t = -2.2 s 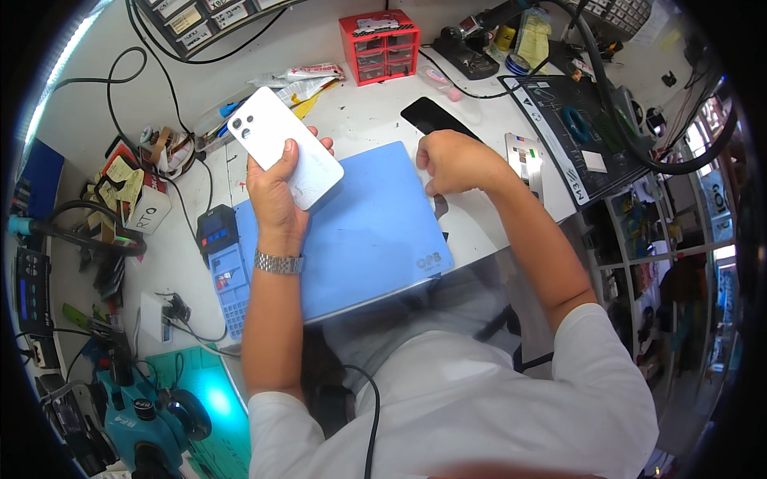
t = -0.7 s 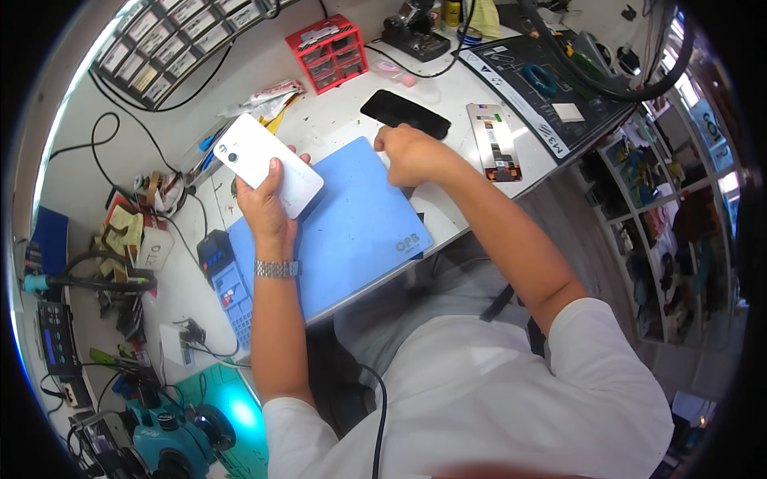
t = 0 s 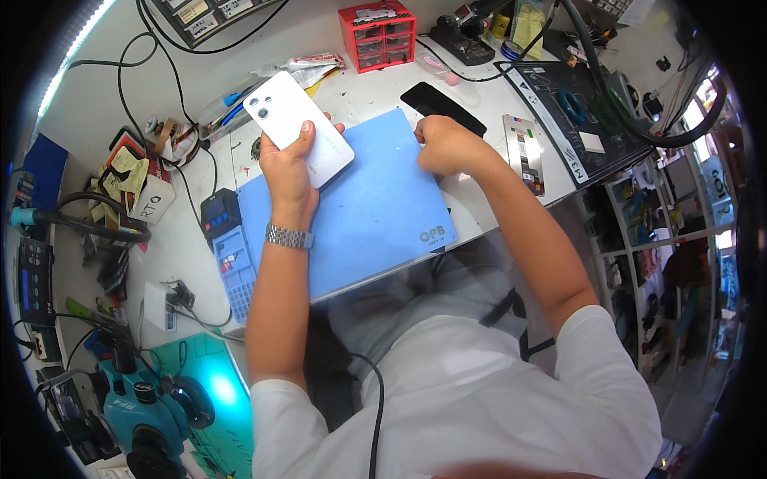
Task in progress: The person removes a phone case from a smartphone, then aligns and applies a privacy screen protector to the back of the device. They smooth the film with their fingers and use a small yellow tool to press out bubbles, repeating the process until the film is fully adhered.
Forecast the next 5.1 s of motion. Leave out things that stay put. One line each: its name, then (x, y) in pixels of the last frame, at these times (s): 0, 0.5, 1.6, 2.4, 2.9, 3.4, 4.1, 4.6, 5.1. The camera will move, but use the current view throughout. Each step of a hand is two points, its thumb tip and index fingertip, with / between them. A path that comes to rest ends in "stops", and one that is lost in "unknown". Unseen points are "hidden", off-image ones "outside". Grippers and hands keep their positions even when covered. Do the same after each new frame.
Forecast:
silver-lilac smartphone: (298, 129) (296, 128) (331, 139) stops
white PRIVACY plastic sheet: hidden (417, 23) (387, 138) (395, 140) (413, 91) (412, 64) (384, 94) (419, 59) (402, 83)
left hand: (311, 122)/(295, 107) (309, 121)/(295, 106) (346, 139)/(335, 123) (349, 142)/(338, 125) (347, 144)/(337, 129) (348, 145)/(337, 129) (348, 153)/(333, 133) (352, 149)/(339, 129) (352, 148)/(338, 129)
right hand: (431, 159)/(424, 147) (449, 59)/(443, 47) (365, 104)/(356, 85) (368, 106)/(359, 87) (362, 95)/(361, 85) (356, 90)/(360, 79) (361, 94)/(360, 83) (359, 92)/(363, 84) (364, 89)/(365, 76)

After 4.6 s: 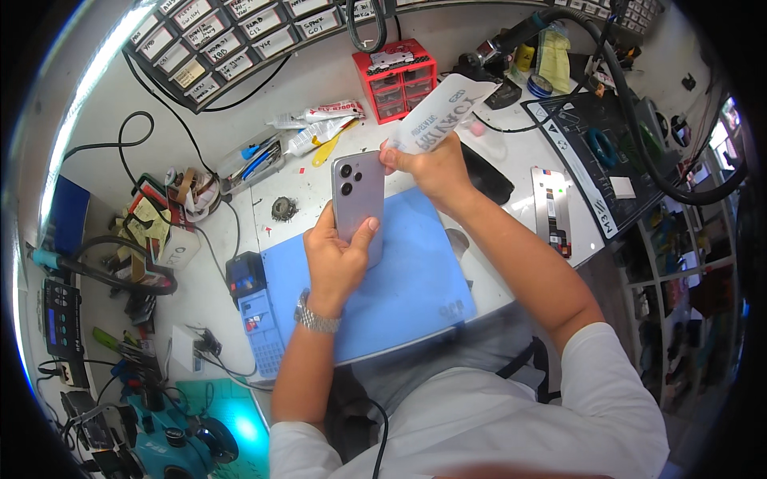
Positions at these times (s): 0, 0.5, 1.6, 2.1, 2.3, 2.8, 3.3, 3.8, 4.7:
silver-lilac smartphone: (358, 207) (356, 210) (351, 208) (362, 209) (362, 209) (366, 209) (345, 212) (334, 214) (346, 214)
white PRIVACY plastic sheet: (440, 115) (423, 144) (426, 105) (447, 138) (448, 143) (431, 110) (382, 91) (354, 115) (364, 124)
left hand: (372, 219)/(359, 195) (372, 218)/(358, 196) (368, 217)/(353, 193) (375, 224)/(361, 203) (378, 225)/(363, 203) (380, 228)/(366, 203) (365, 218)/(349, 198) (348, 212)/(340, 196) (353, 213)/(350, 199)
right hand: (378, 156)/(382, 145) (382, 153)/(384, 136) (384, 157)/(384, 144) (388, 152)/(388, 145) (391, 152)/(389, 151) (392, 160)/(389, 147) (386, 131)/(390, 120) (512, 195)/(510, 174) (518, 53)/(530, 44)

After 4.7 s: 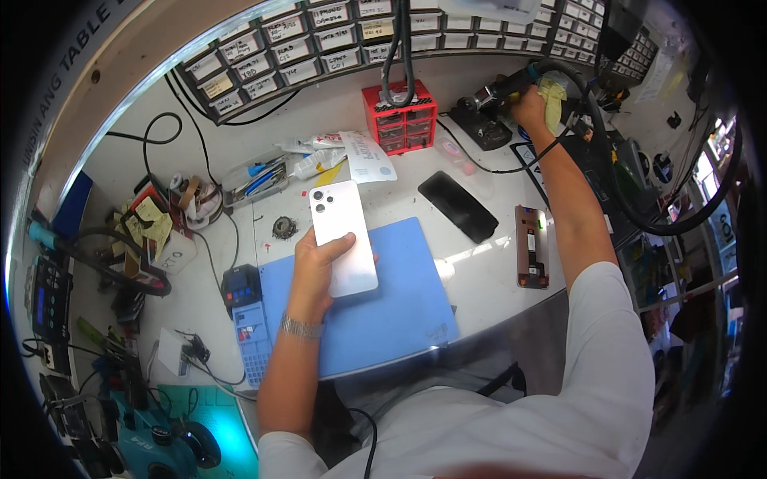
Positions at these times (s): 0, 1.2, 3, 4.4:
silver-lilac smartphone: (344, 238) (376, 257) (364, 236) (366, 234)
white PRIVACY plastic sheet: (368, 157) (421, 194) (416, 128) (425, 126)
left hand: (352, 238)/(349, 224) (387, 256)/(372, 233) (373, 237)/(351, 207) (373, 237)/(352, 208)
right hand: (512, 96)/(525, 88) (460, 223)/(465, 210) (402, 181)/(403, 165) (396, 183)/(397, 174)

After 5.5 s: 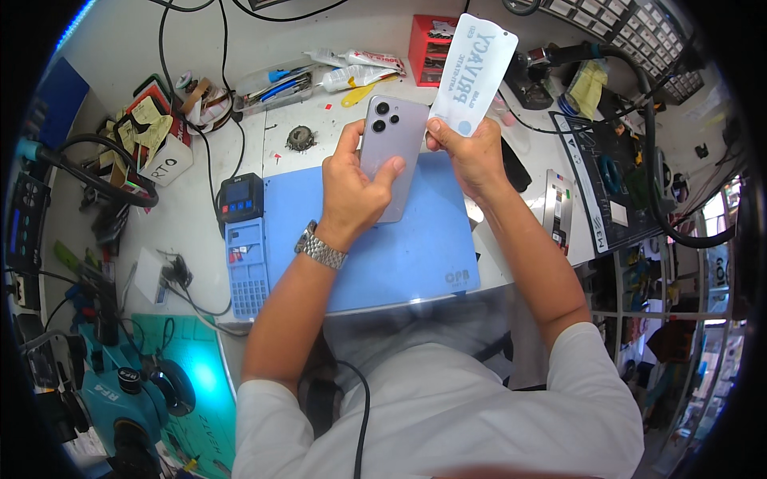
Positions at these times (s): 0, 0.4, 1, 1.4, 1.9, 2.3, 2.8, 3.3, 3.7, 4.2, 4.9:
silver-lilac smartphone: (391, 158) (390, 153) (407, 155) (415, 155) (411, 151) (399, 154) (397, 156) (395, 163) (394, 166) (374, 150) (357, 141)
white PRIVACY plastic sheet: (472, 75) (473, 79) (499, 68) (509, 73) (510, 64) (500, 81) (484, 71) (474, 75) (466, 78) (422, 107) (408, 115)
left hand: (398, 161)/(379, 125) (400, 162)/(379, 122) (408, 171)/(387, 112) (412, 178)/(398, 115) (412, 170)/(395, 107) (406, 164)/(381, 110) (408, 162)/(385, 113) (409, 164)/(386, 118) (406, 164)/(387, 123) (388, 147)/(366, 115) (363, 131)/(341, 107)
right hand: (429, 122)/(429, 114) (429, 122)/(428, 116) (447, 109)/(448, 101) (460, 116)/(460, 105) (453, 112)/(453, 102) (433, 113)/(437, 109) (433, 112)/(438, 116) (428, 124)/(434, 127) (425, 130)/(430, 126) (398, 159)/(409, 150) (390, 176)/(396, 168)

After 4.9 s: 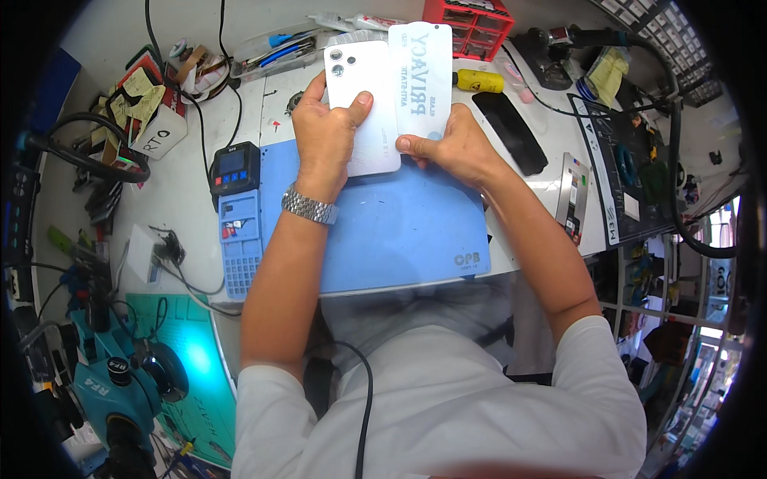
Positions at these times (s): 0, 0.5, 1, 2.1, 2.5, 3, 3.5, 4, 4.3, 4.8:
silver-lilac smartphone: (363, 108) (352, 106) (341, 102) (339, 109) (334, 103) (355, 102) (351, 101) (340, 99) (337, 100) (328, 99)
white PRIVACY plastic sheet: (421, 83) (422, 86) (398, 88) (394, 89) (390, 82) (422, 79) (424, 82) stops
yellow squeeze bottle with black nozzle: (477, 80) (477, 80) (472, 79) (448, 113) (479, 84) stops
left hand: (371, 97)/(347, 72) (353, 92)/(328, 73) (339, 86)/(312, 78) (336, 94)/(314, 87) (332, 88)/(308, 82) (362, 91)/(326, 69) (347, 86)/(316, 71) (332, 85)/(304, 76) (324, 86)/(300, 78) (310, 88)/(289, 84)
right hand: (399, 147)/(405, 139) (394, 148)/(399, 142) (465, 81)/(473, 63) (456, 123)/(435, 101) (470, 84)/(479, 57) (397, 141)/(401, 128) (395, 145)/(400, 139) (389, 147)/(395, 134) stops

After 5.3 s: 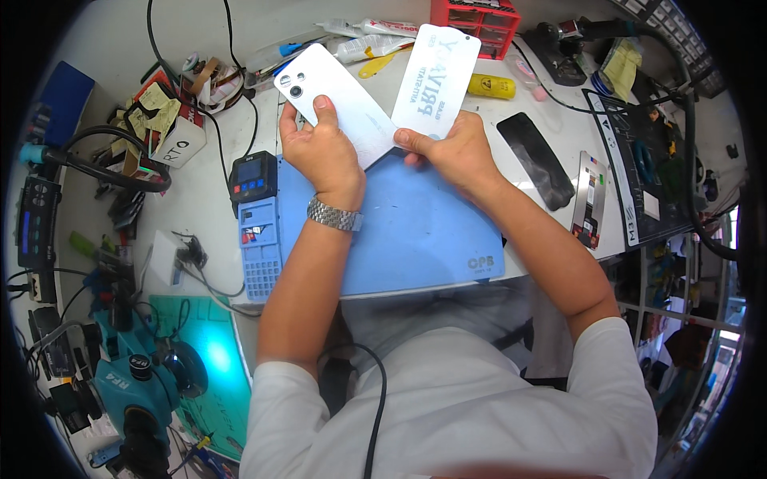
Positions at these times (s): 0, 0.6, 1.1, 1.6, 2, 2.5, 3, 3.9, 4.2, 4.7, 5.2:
silver-lilac smartphone: (338, 107) (340, 108) (338, 112) (329, 104) (333, 106) (428, 99) (416, 109) (404, 107) (385, 106) (364, 110) (360, 105)
white PRIVACY plastic sheet: (435, 83) (426, 92) (420, 98) (456, 68) (431, 72) (519, 19) (493, 22) (514, 43) (494, 53) (468, 77) (467, 72)
left hand: (323, 98)/(297, 97) (321, 99)/(301, 101) (312, 104)/(315, 101) (300, 98)/(310, 92) (307, 94)/(310, 85) (395, 124)/(375, 94) (442, 114)/(419, 61) (430, 113)/(413, 68) (420, 113)/(393, 64) (396, 106)/(356, 66) (393, 87)/(353, 64)
right hand: (399, 135)/(406, 131) (389, 153)/(394, 155) (374, 165)/(375, 167) (409, 111)/(407, 112) (394, 125)/(392, 119) (489, 70)/(488, 55) (457, 92)/(459, 69) (454, 109)/(451, 80) (435, 111)/(433, 89) (415, 135)/(408, 107) (404, 127)/(404, 98)

